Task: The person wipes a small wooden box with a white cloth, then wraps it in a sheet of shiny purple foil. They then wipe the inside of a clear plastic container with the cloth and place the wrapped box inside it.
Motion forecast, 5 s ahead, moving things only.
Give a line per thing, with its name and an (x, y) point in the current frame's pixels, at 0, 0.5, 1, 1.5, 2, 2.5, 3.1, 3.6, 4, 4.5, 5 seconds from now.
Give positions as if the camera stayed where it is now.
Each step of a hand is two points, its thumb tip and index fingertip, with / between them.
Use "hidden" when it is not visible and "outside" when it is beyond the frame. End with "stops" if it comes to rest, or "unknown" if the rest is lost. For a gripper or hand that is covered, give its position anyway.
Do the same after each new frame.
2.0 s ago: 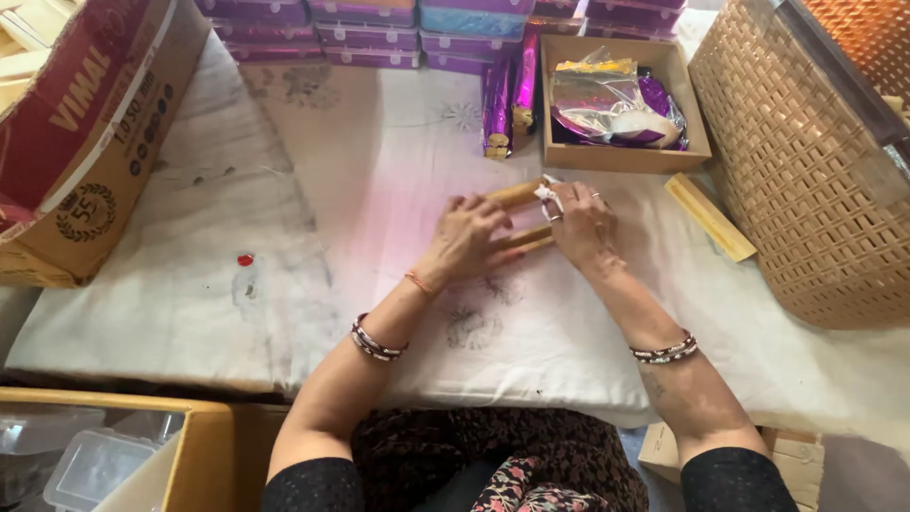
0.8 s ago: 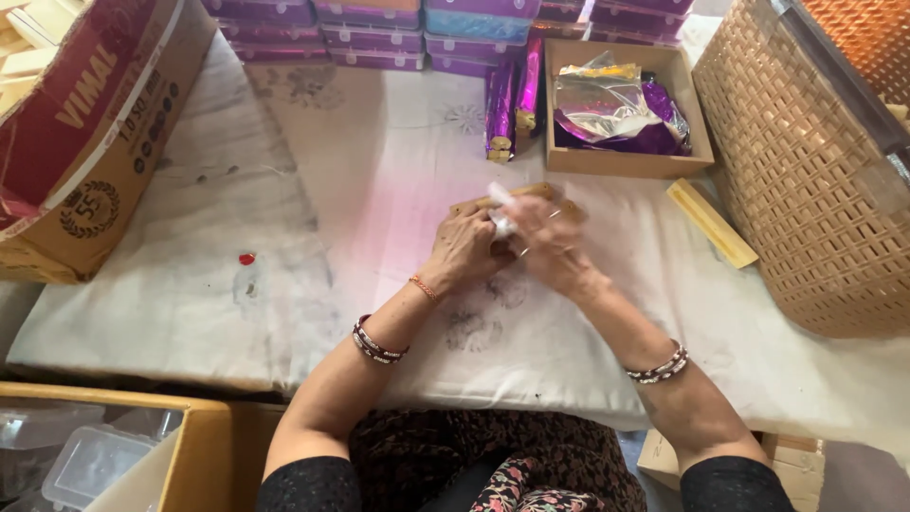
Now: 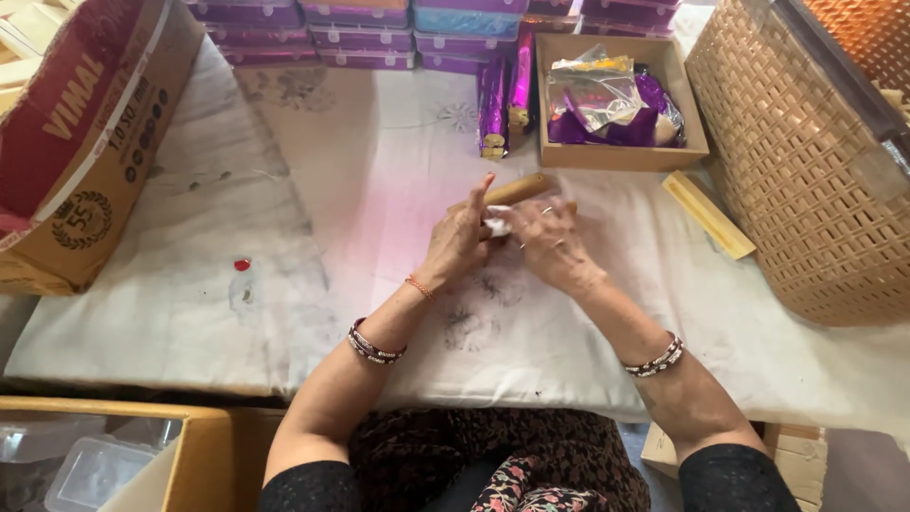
white cloth: (496, 219) (529, 192) (567, 187) (539, 200) (497, 219) (551, 187) (575, 193) (570, 195) (569, 192) (530, 212) (502, 217)
grooved wooden box half: (523, 228) (514, 220) (527, 210) (518, 224) (531, 225) (527, 216) (526, 214) (459, 182) (462, 192) stops
grooved wooden box half: (500, 195) (500, 195) (500, 195) (500, 195) (500, 195) (500, 195) (500, 195) (500, 195) (507, 202) (512, 231) (528, 214)
left hand: (496, 234)/(490, 173) (498, 226)/(499, 190) (515, 231)/(511, 205) (511, 240)/(497, 232) (496, 224)/(496, 194) (508, 228)/(501, 222) (498, 217)/(490, 226) (421, 185)/(417, 187) (479, 229)/(469, 209) (504, 253)/(494, 232) (495, 233)/(492, 227)
right hand: (521, 231)/(500, 208) (540, 208)/(539, 188) (569, 198)/(568, 182) (548, 211)/(548, 198) (508, 241)/(503, 211) (553, 197)/(556, 180) (576, 195)/(577, 182) (577, 197)/(578, 181) (574, 194)/(577, 181) (531, 225)/(536, 203) (519, 225)/(512, 203)

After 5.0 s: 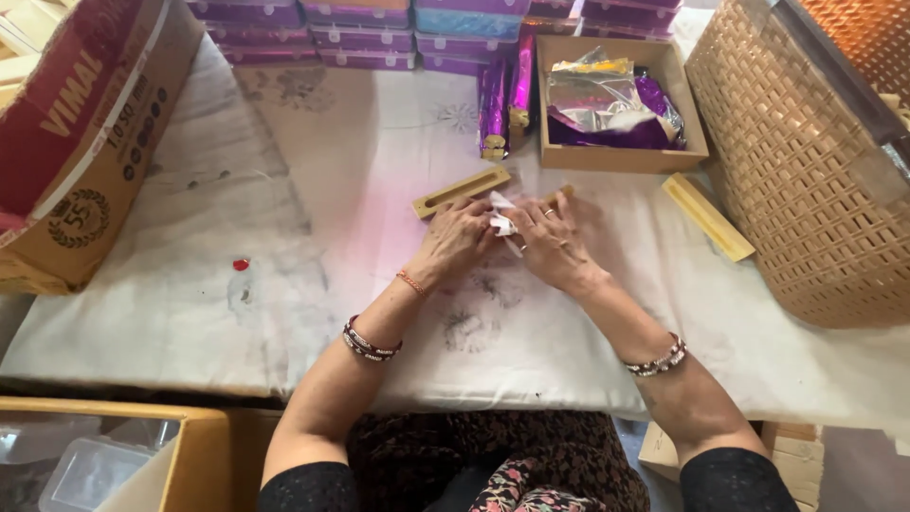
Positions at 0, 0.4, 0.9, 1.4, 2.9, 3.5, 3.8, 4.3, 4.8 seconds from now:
white cloth: (502, 216) (573, 193) (534, 207) (507, 216) (571, 195) (503, 226) (542, 206) (510, 222) (573, 196)
grooved wooden box half: (461, 192) (461, 192) (461, 192) (461, 192) (467, 191) (533, 218) (514, 218) (491, 200) (469, 184)
grooved wooden box half: (529, 213) (526, 222) (513, 226) hidden (507, 223) (512, 227) (514, 229) (490, 217) (465, 205)
left hand: (495, 232)/(492, 226) (495, 224)/(488, 227) (495, 229)/(497, 223) (509, 239)/(507, 192) (461, 205)/(445, 178) (509, 248)/(498, 210) (506, 242)/(496, 214) (506, 241)/(493, 212) (447, 211)/(433, 192)
right hand: (519, 225)/(512, 203) (574, 201)/(577, 183) (540, 219)/(540, 198) (522, 221)/(519, 203) (573, 197)/(580, 186) (525, 229)/(513, 202) (550, 211)/(549, 192) (520, 227)/(517, 201) (577, 197)/(583, 181)

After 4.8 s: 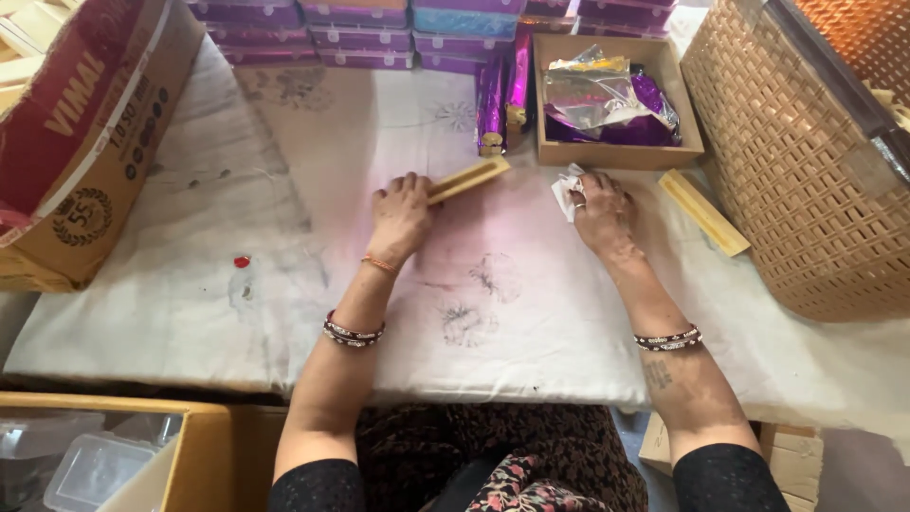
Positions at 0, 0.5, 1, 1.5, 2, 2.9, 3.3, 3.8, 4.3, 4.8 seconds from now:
white cloth: (567, 192) (494, 217) (572, 166) (543, 197) (506, 218) (557, 190) (500, 223) (535, 188) (554, 190) (589, 182)
grooved wooden box half: (464, 181) (491, 194) (521, 209) (513, 207) (514, 207) (516, 208) (519, 211) (511, 219) (518, 220) (475, 195)
grooved wooden box half: (460, 201) (434, 188) (434, 188) (434, 188) (434, 188) (434, 188) (434, 188) (434, 188) (434, 188) (449, 181)
left hand: (443, 208)/(429, 189) (493, 235)/(484, 202) (492, 215)/(494, 203) (499, 221)/(494, 199) (493, 232)/(487, 224) (490, 228)/(486, 218) (488, 212)/(487, 188) (497, 219)/(494, 209) (489, 221)/(482, 223) (437, 194)/(427, 177)
right hand: (572, 193)/(578, 177) (510, 220)/(505, 198) (572, 178)/(573, 152) (547, 201)/(544, 182) (512, 229)/(503, 204) (558, 193)/(560, 181) (517, 225)/(506, 200) (548, 195)/(545, 175) (561, 193)/(561, 183) (597, 182)/(604, 169)

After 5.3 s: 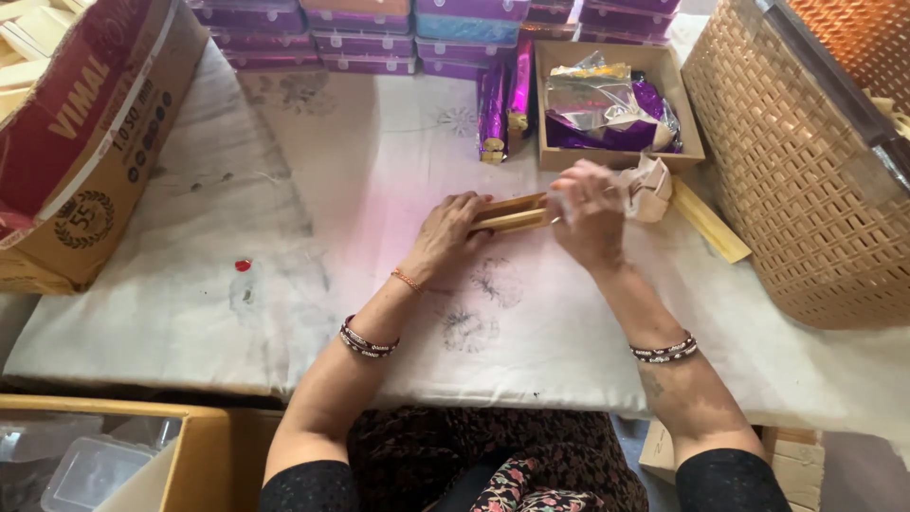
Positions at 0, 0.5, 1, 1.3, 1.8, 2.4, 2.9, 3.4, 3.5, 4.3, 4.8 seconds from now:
grooved wooden box half: (512, 220) (503, 227) (504, 231) (499, 230) (503, 224) (503, 227) (501, 224) (505, 217) (507, 217) (508, 209) (536, 184)
grooved wooden box half: (509, 206) (502, 210) (502, 215) (499, 220) (501, 213) (502, 210) (501, 215) (505, 207) (507, 208) (508, 200) (541, 178)
left hand: (489, 232)/(491, 198) (482, 232)/(468, 210) (487, 232)/(474, 199) (489, 245)/(480, 210) (483, 224)/(474, 202) (483, 220)/(475, 213) (483, 228)/(478, 204) (488, 226)/(486, 200) (483, 221)/(487, 195) stops
right hand: (550, 194)/(561, 178) (528, 219)/(530, 196) (529, 223)/(530, 204) (515, 242)/(516, 211) (528, 217)/(524, 209) (522, 219)/(520, 200) (515, 232)/(516, 204) (527, 225)/(522, 195) (531, 228)/(521, 197) (535, 219)/(533, 194) (547, 206)/(567, 192)

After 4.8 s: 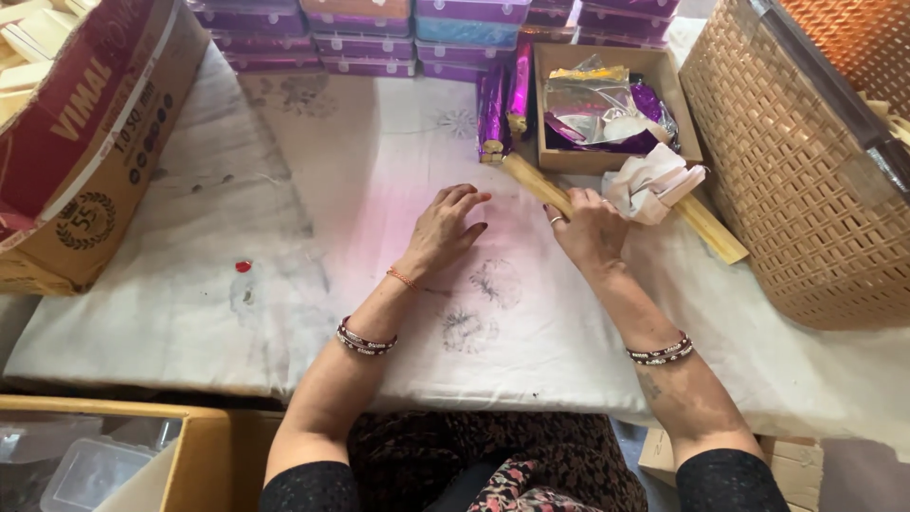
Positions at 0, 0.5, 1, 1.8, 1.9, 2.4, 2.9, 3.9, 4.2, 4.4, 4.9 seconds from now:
purple and silver foil sheet: (601, 122) (601, 122) (601, 122) (596, 130) (599, 132) (517, 111) (484, 200) (463, 199) (465, 203) (467, 207) (472, 216)
left hand: (482, 227)/(486, 194) (485, 231)/(490, 207) (479, 232)/(484, 212) (481, 232)/(486, 214) (481, 232)/(485, 214) (484, 230)/(484, 184) (448, 192)/(457, 164) (487, 248)/(481, 218) (486, 229)/(484, 220) (486, 226)/(485, 227) (478, 221)/(488, 204)
right hand: (548, 210)/(568, 195) (534, 206)/(562, 192) (612, 158)/(603, 140) (638, 137)/(640, 134) (644, 133)/(646, 131) (588, 124)/(582, 125) (518, 242)/(506, 224) (527, 218)/(555, 181) (539, 220)/(552, 184) (541, 218)/(555, 182) (545, 216)/(560, 190)

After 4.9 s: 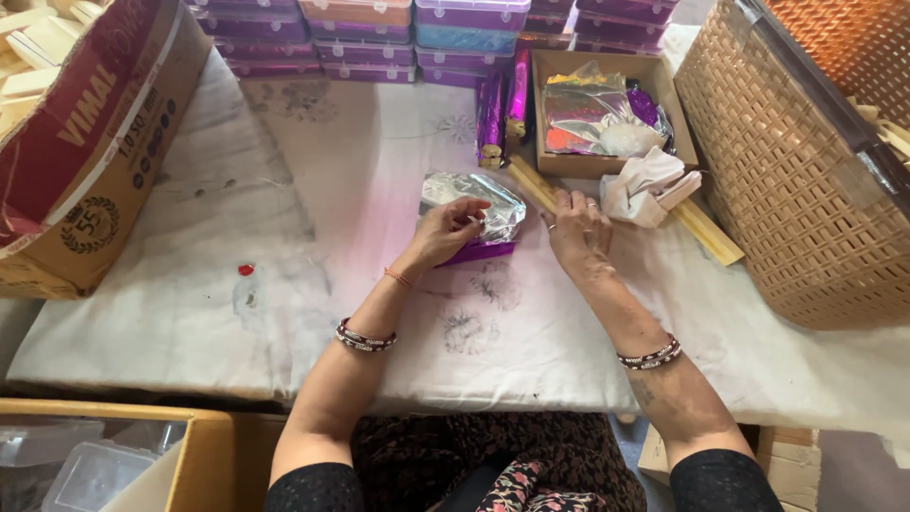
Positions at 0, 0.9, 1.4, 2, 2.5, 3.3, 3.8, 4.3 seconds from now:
grooved wooden box half: (533, 189) (507, 203) (505, 206) (507, 201) (501, 203) (471, 223) (469, 252) (458, 267)
grooved wooden box half: (539, 183) (509, 196) (509, 198) (509, 193) (503, 195) (471, 216) (468, 243) (457, 259)
purple and silver foil sheet: (473, 216) (498, 230) (500, 239) (493, 268) (495, 263) (468, 223) (456, 231) (451, 238)
left hand: (479, 222)/(488, 205) (501, 248)/(494, 247) (489, 279)/(492, 253) (455, 312)/(438, 310) (493, 314)/(502, 265) (451, 232)/(398, 188) (447, 222)/(448, 215) (442, 224)/(463, 235)
right hand: (545, 217)/(559, 190) (531, 227)/(533, 199) (529, 225)/(533, 197) (528, 221)/(533, 193) (529, 220)/(531, 192) (513, 238)/(497, 208) (504, 259)/(484, 234) (493, 276)/(475, 248)

